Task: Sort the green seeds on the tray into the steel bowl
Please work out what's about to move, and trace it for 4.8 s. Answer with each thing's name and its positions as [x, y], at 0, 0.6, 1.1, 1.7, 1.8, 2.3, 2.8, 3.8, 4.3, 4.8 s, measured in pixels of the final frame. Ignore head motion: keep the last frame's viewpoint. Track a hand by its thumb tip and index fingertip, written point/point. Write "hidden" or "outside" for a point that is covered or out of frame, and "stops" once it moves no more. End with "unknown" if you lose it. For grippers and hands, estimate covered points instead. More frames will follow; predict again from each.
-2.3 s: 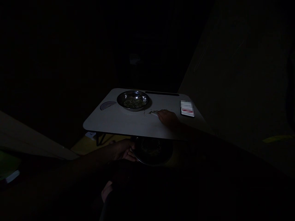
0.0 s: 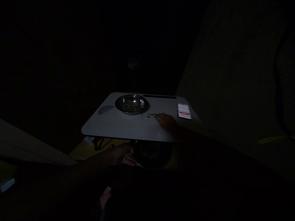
small knife: [154, 117] [154, 119] [154, 121] [153, 119] [153, 119] [150, 120] [149, 126] [145, 140] [147, 136] [159, 121]
right hand: [157, 120]/[154, 118] [157, 122]/[154, 120] [158, 124]/[155, 122] [157, 122]/[154, 121] [157, 122]/[154, 120] [154, 124]/[151, 122] [153, 129]/[150, 128] [151, 144]/[146, 143] [152, 140]/[148, 138] [163, 123]/[160, 122]

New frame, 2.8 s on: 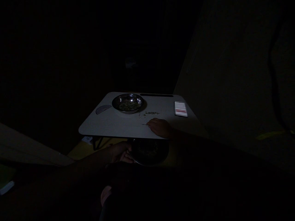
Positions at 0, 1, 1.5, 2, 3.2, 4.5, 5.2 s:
small knife: [147, 125] [143, 138] [144, 134] [156, 119] [153, 113] stops
right hand: [151, 127]/[147, 126] [148, 142]/[144, 141] [150, 138]/[145, 136] [161, 122]/[158, 120] [156, 118]/[153, 116] stops

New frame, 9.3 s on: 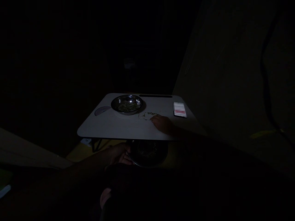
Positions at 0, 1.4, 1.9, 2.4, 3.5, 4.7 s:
small knife: [149, 120] [144, 130] [141, 139] [147, 127] [150, 115] [151, 119]
right hand: [154, 122]/[151, 121] [148, 133]/[145, 132] [146, 143]/[142, 141] [152, 129]/[149, 128] [153, 117]/[150, 115] [155, 122]/[152, 120]

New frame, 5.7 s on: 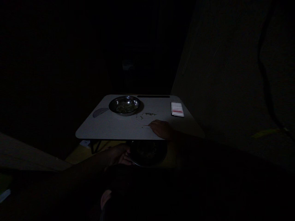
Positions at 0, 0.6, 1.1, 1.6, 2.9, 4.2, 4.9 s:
small knife: [147, 125] [140, 140] [146, 125] [151, 115] [150, 117] [146, 119] [145, 127]
right hand: [152, 129]/[149, 128] [146, 144]/[142, 142] [152, 128]/[148, 126] [155, 118]/[151, 116] [153, 118]/[150, 117] [150, 121]/[147, 120] [149, 128]/[145, 127]

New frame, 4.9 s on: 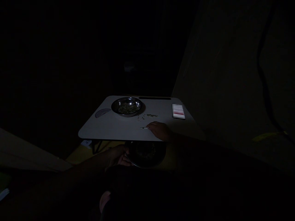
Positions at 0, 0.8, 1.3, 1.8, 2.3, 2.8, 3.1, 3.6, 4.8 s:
small knife: [146, 128] [144, 140] [147, 129] [150, 116] [150, 117] [148, 119] [149, 120] [148, 123] [144, 138]
right hand: [151, 129]/[146, 128] [150, 143]/[145, 141] [153, 133]/[148, 131] [155, 119]/[151, 117] [154, 119]/[150, 117] [154, 121]/[149, 119] [155, 121]/[150, 120] [153, 124]/[149, 123] [151, 142]/[146, 140]

